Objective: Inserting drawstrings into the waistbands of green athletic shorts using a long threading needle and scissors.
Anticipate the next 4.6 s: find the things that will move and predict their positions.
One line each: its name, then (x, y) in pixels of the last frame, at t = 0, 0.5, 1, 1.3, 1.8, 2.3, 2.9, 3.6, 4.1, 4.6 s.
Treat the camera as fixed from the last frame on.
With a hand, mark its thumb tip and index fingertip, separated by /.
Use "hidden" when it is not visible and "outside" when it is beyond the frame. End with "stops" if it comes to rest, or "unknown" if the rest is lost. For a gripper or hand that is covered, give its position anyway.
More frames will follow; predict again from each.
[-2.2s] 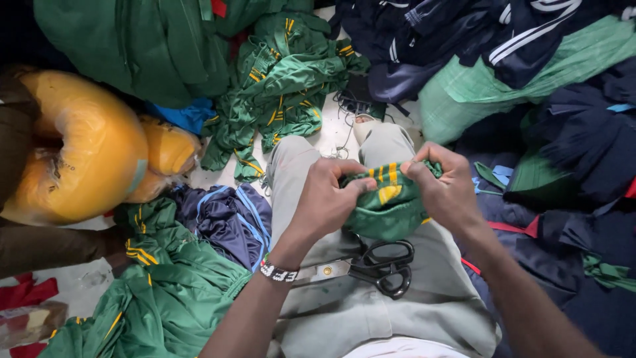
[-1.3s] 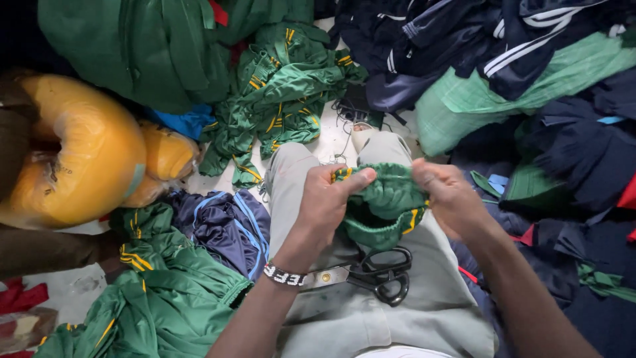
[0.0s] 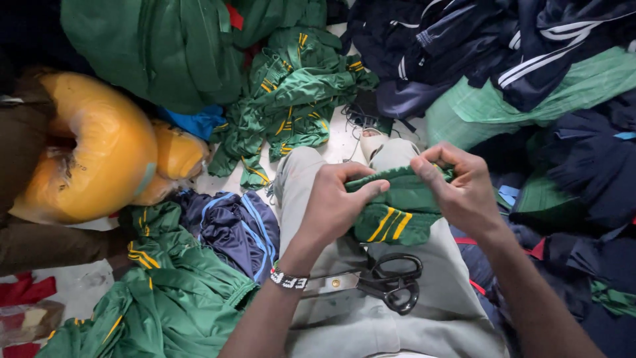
green shorts with yellow stripes: (397, 207) (395, 196) (404, 212) (397, 214) (386, 195) (411, 182) (414, 197) (412, 202) (418, 217) (411, 222)
left hand: (383, 189)/(382, 180) (354, 187)/(371, 169) (396, 191)/(394, 197) (406, 194)/(392, 196) (366, 171)/(359, 191) (403, 203)/(387, 243) (394, 173)/(395, 161) (377, 199)/(388, 183) (382, 205)/(399, 187) (399, 206)/(399, 206)
right hand: (411, 162)/(410, 172) (425, 154)/(432, 158) (410, 176)/(414, 182) (423, 157)/(401, 181) (444, 167)/(444, 176) (464, 149)/(472, 143) (426, 167)/(443, 153) (431, 168)/(432, 168) (415, 194)/(419, 174) (413, 189)/(420, 184)

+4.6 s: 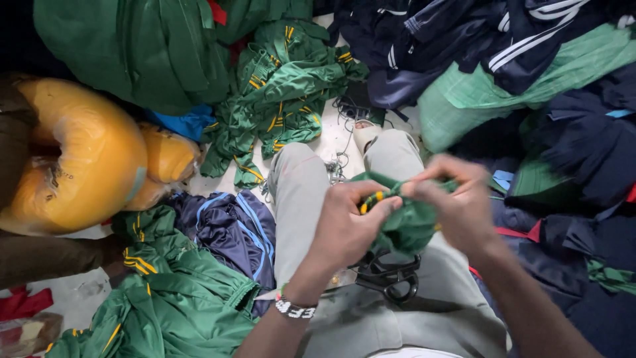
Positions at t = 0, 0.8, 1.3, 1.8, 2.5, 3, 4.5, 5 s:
green shorts with yellow stripes: (405, 219) (392, 197) (387, 171) (400, 192) (403, 196) (400, 210) (403, 179) (395, 189)
left hand: (392, 203)/(392, 203) (370, 191)/(376, 200) (368, 193)/(358, 232) (366, 181)/(371, 174) (357, 187)/(372, 172) (380, 189)/(380, 189) (398, 214)/(384, 253) (380, 166)/(379, 163)
right hand: (407, 185)/(413, 179) (472, 153)/(460, 162) (455, 141)/(449, 130) (419, 174)/(440, 166) (417, 166)/(426, 175) (397, 179)/(398, 168) (454, 149)/(455, 123) (407, 154)/(410, 142)

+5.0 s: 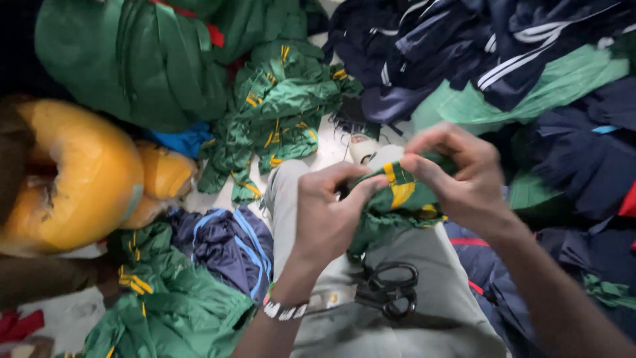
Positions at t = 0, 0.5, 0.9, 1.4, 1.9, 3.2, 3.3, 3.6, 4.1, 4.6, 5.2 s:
green shorts with yellow stripes: (393, 204) (398, 203) (410, 214) (408, 213) (401, 230) (380, 235) (378, 204) (378, 205) (334, 208) (383, 201) (378, 206)
long metal threading needle: hidden hidden hidden hidden hidden (402, 179) (415, 166) (434, 149) (423, 158) (436, 163) (479, 149)
green drawstring: hidden hidden hidden hidden hidden hidden hidden (417, 233) (407, 215) (422, 218) (431, 181)
left hand: (378, 182)/(377, 179) (345, 210)/(358, 187) (393, 198)/(393, 195) (371, 223)/(395, 195) (394, 198)/(392, 200) (377, 178)/(385, 197) (402, 197)/(378, 183) (388, 213)/(373, 234) (388, 201)/(384, 191) (415, 210)/(395, 225) (382, 214)/(377, 216)
right hand: (404, 171)/(406, 159) (423, 164)/(421, 164) (417, 187)/(419, 181) (419, 177)/(418, 178) (403, 193)/(403, 196) (391, 178)/(368, 169) (407, 164)/(385, 160) (424, 149)/(420, 161) (416, 151)/(401, 171) (440, 135)/(443, 139) (504, 119)/(495, 127)

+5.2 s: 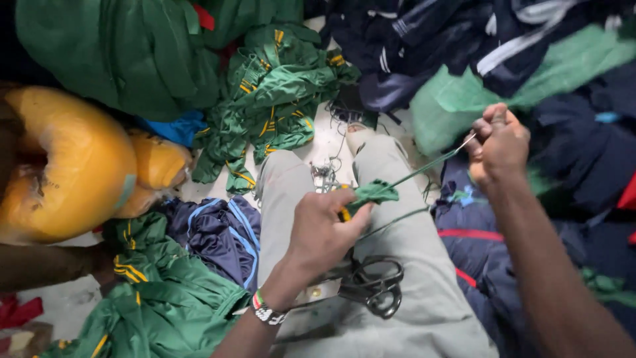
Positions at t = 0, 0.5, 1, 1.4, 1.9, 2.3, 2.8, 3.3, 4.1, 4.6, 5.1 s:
green shorts with yellow stripes: (363, 199) (303, 194) (278, 197) (347, 210) (362, 224) (347, 216) (332, 175) (382, 188) (418, 208) (408, 184) (377, 189)
black-handled scissors: (343, 288) (343, 288) (343, 288) (343, 288) (343, 288) (343, 288) (343, 288) (343, 288) (343, 288) (339, 272) (376, 277)
long metal threading needle: (473, 134) (512, 124) hidden hidden hidden hidden hidden hidden hidden hidden hidden
green drawstring: (422, 169) (394, 210) (385, 193) (372, 170) hidden hidden hidden hidden hidden (364, 199) (318, 233)
left hand: (367, 207)/(363, 208) (258, 162)/(266, 176) (210, 180)/(220, 181) (359, 244)/(367, 227) (318, 196)/(321, 191) (334, 185)/(322, 173) (213, 140)/(220, 149) (341, 134)/(331, 134) (333, 166)/(318, 177) (368, 152)/(365, 169) (317, 218)/(326, 227)
right hand: (499, 102)/(490, 110) (559, 93)/(549, 98) unknown

